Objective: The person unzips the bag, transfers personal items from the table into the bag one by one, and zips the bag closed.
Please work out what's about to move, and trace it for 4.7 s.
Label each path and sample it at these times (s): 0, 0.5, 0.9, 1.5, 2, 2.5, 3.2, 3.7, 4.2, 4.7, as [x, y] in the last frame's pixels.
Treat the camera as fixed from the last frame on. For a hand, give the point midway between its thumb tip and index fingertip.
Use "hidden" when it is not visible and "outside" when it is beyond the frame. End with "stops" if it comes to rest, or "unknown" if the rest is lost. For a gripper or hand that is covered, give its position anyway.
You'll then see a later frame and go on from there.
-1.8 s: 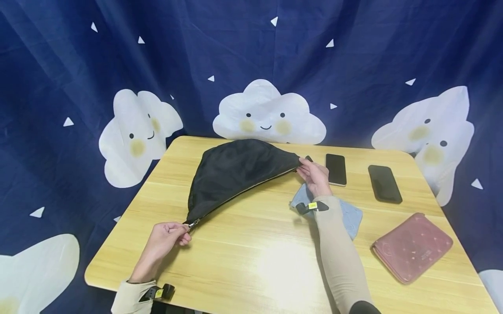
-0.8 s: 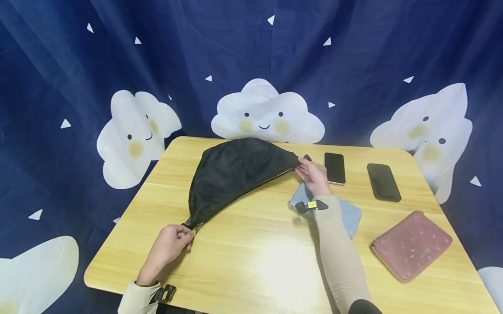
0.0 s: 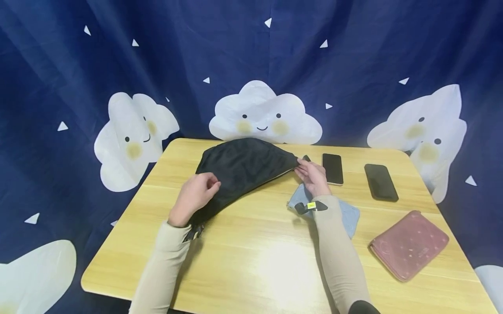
left hand: [217, 186] [234, 198] [230, 199] [229, 193] [226, 188] [229, 186] [236, 187] stops
right hand: [298, 160] [299, 161] [298, 161] [299, 161] [298, 161] [302, 162] [298, 159] [299, 159] [313, 157] [334, 167]

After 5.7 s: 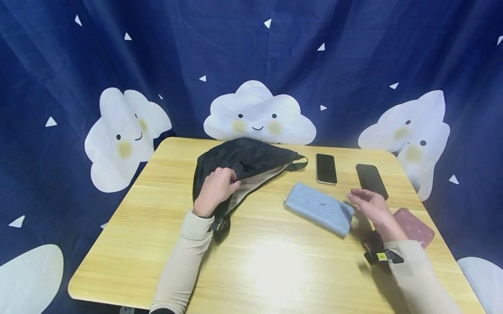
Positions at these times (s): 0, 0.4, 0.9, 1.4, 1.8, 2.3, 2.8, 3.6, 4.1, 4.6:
right hand: [349, 193] [348, 201] [346, 207] [344, 212] [343, 214] [342, 217] [342, 217] [344, 216] [350, 216] [350, 217]

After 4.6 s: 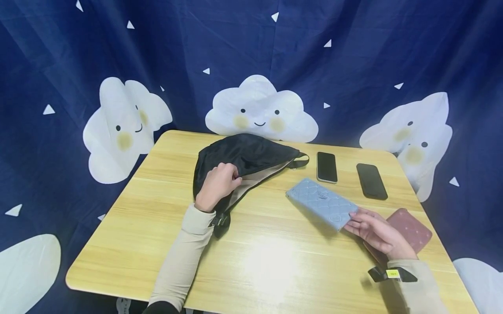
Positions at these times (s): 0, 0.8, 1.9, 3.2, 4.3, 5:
light blue wallet: [321, 203] [321, 204] [318, 200] [294, 195] [276, 191] [269, 188]
right hand: [352, 216] [349, 217] [348, 215] [319, 206] [299, 202] [288, 198]

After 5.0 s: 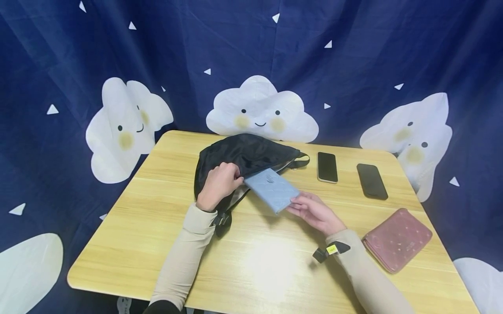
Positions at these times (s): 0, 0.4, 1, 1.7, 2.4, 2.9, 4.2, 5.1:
light blue wallet: [270, 188] [268, 187] [265, 187] [262, 185] [255, 183] [251, 183] hidden hidden
right hand: [289, 198] [284, 197] [278, 193] [271, 189] [259, 185] [248, 186] [233, 198] [258, 195]

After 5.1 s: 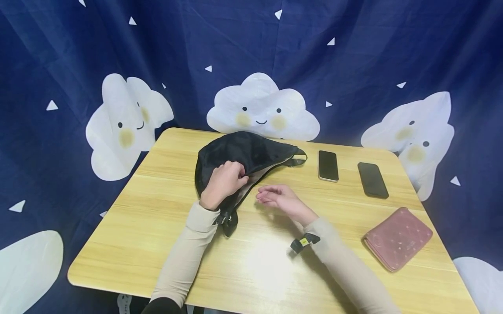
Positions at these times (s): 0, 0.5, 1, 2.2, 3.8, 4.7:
right hand: [259, 194] [293, 185] [341, 185] [424, 219] [426, 229] [428, 233]

